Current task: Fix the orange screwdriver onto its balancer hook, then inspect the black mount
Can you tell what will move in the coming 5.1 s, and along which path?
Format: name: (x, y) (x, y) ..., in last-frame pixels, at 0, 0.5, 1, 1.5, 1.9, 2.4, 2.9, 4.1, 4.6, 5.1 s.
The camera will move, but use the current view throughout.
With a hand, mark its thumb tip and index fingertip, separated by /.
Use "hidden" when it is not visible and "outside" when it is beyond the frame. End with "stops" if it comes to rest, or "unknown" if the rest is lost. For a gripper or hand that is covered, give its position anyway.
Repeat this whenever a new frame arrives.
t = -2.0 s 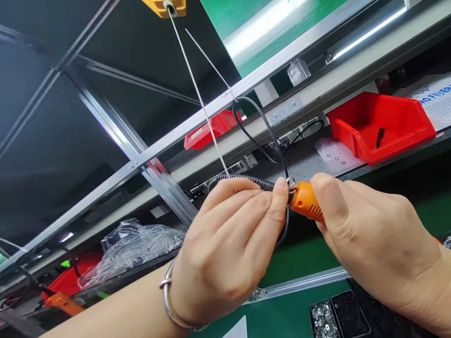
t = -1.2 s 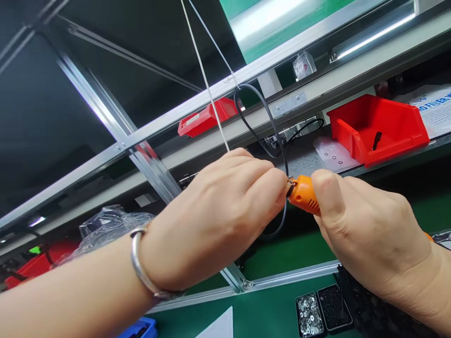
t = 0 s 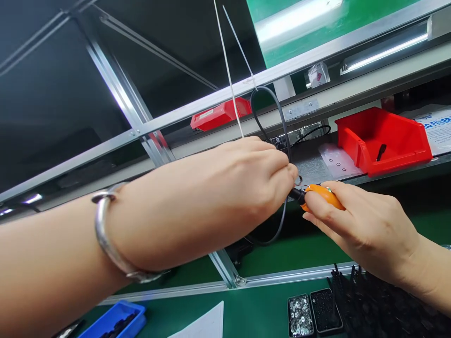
orange electric screwdriver: (323, 198) (321, 201) (323, 193) (324, 194) (329, 196) (346, 183) (297, 262) (257, 201) (210, 188) (204, 225)
metal balancer hook on white cord: (299, 180) (306, 185) (312, 173) (314, 176) (316, 179) (291, 186) (259, 189) (255, 157) (228, 191) (210, 192)
left hand: (282, 186)/(275, 196) (301, 190)/(279, 209) (311, 192)/(287, 212) (309, 200)/(299, 205) (313, 205)/(313, 186) (277, 192)/(292, 181) (270, 193)/(274, 197) (260, 170)/(273, 188) (220, 190)/(212, 174) (211, 200)/(222, 205)
right hand: (320, 201)/(308, 197) (320, 195)/(323, 193) (325, 187)/(334, 205) (328, 187)/(341, 206) (334, 188)/(344, 209) (330, 182)/(352, 175) (274, 235)/(285, 224) (253, 158)/(260, 159) (231, 179)/(233, 179) unknown

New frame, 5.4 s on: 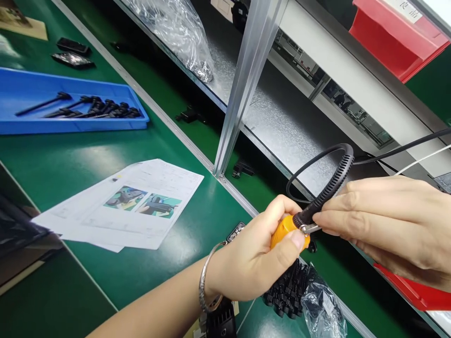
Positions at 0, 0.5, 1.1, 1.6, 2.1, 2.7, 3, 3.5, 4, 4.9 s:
orange electric screwdriver: (283, 238) (279, 265) (281, 271) (275, 269) (287, 213) (288, 241) (295, 240) (301, 246) (296, 265) (296, 272)
metal balancer hook on white cord: (310, 228) (313, 225) (318, 226) (319, 224) (316, 201) (340, 244) stops
left hand: (309, 234)/(305, 231) (319, 230)/(311, 230) (316, 218)/(313, 229) (318, 213)/(310, 220) (303, 212)/(296, 206) (282, 253)/(283, 233) (217, 242)/(213, 232) (217, 241)/(218, 237) (217, 242)/(217, 241) (258, 251)/(268, 224)
right hand: (349, 234)/(315, 232) (353, 250)/(326, 236) (347, 245)/(332, 243) (335, 227)/(355, 250) (354, 203)/(334, 201) (275, 249)/(280, 237) (282, 250)/(296, 228) (284, 247)/(303, 240) (283, 264)/(291, 254) (281, 270)/(293, 253)

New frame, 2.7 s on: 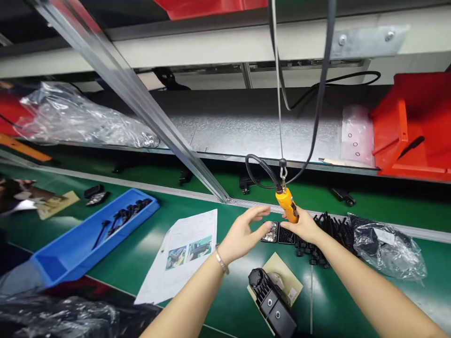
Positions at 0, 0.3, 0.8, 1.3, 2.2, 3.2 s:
orange electric screwdriver: (290, 209) (290, 205) (301, 205) (298, 223) (301, 228) (301, 228)
black power cable: (296, 177) (296, 177) (296, 177) (296, 177) (296, 177) (262, 147)
left hand: (271, 222)/(271, 207) (232, 245)/(232, 240) (248, 244)/(251, 241) (249, 245)/(253, 244) (241, 232)/(251, 208) (269, 137)/(267, 136)
right hand: (280, 222)/(282, 211) (280, 219)/(287, 195) (288, 216)/(302, 199) (287, 229)/(291, 217) (287, 234)/(293, 216) (287, 237)/(294, 220)

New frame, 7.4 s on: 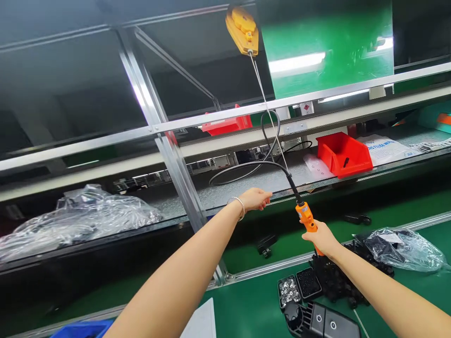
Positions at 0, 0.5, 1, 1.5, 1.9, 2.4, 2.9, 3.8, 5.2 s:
orange electric screwdriver: (310, 225) (303, 230) (295, 242) (278, 246) (264, 238) (256, 235) (248, 237) (266, 234) (256, 220)
metal balancer hook on white cord: (292, 185) (292, 185) (292, 185) (275, 203) (264, 205) (261, 198) (256, 211) (256, 194) (255, 194)
left hand: (275, 194)/(269, 204) (294, 242)/(290, 226) (301, 222)/(290, 218) (288, 225)/(278, 216) (274, 217)/(265, 206) (270, 216)/(261, 203) (260, 226)/(260, 202) (258, 204)/(259, 200) (267, 212)/(263, 207)
right hand: (305, 236)/(301, 227) (295, 240)/(294, 231) (298, 199)/(288, 201) (282, 202)/(286, 203) (269, 199)/(276, 203) (275, 192)/(277, 199) (267, 203)/(269, 210) (263, 189)/(266, 195) (266, 185)/(265, 187)

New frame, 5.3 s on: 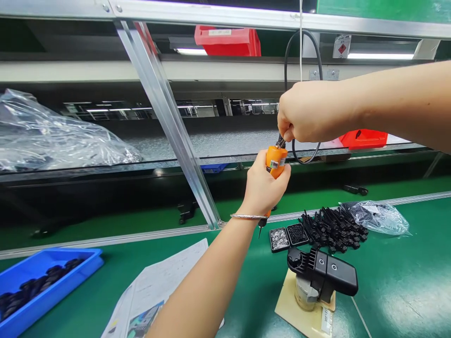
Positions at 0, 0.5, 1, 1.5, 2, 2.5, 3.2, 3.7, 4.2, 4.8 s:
orange electric screwdriver: (273, 172) (277, 164) (270, 156) (266, 155) (268, 175) (271, 189) (254, 221) (250, 217) (251, 222) (275, 213)
metal balancer hook on white cord: (281, 142) (284, 147) (279, 153) (290, 143) (285, 143) (304, 120) (287, 118) stops
black power cable: (306, 161) (306, 161) (306, 161) (306, 161) (306, 161) (306, 161) (302, 162) (300, 162) (320, 172) (311, 153)
left hand: (288, 166)/(282, 159) (289, 163)/(284, 155) (277, 156)/(270, 142) (270, 130)/(282, 149) (283, 131)/(285, 147) (284, 150)/(282, 160) (256, 204)/(255, 202) (248, 200)/(250, 199) (247, 198)/(250, 199) (277, 208)/(276, 199)
right hand: (297, 131)/(290, 137) (301, 136)/(296, 145) (294, 137)/(290, 148) (297, 126)/(293, 140) (287, 130)/(278, 151) (313, 105)/(310, 116) unknown

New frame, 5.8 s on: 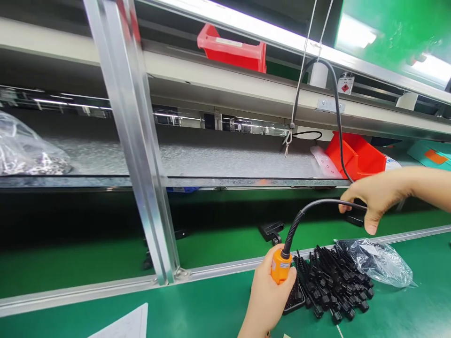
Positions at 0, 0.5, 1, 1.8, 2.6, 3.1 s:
orange electric screwdriver: (280, 269) (273, 265) (271, 268) (269, 270) (271, 198) (282, 192)
metal balancer hook on white cord: (288, 142) (298, 148) (313, 154) (287, 156) (284, 149) (291, 141)
black power cable: (356, 204) (350, 220) stops
left hand: (293, 265)/(288, 250) (278, 261)/(276, 243) (277, 261)/(272, 241) (276, 262)/(270, 243) (288, 178)/(280, 159) (322, 165)/(290, 149)
right hand: (370, 229)/(343, 212) (292, 147)/(301, 147) (292, 150)/(319, 148) (295, 149)/(294, 158) (297, 146)/(301, 149) (290, 137)/(311, 140)

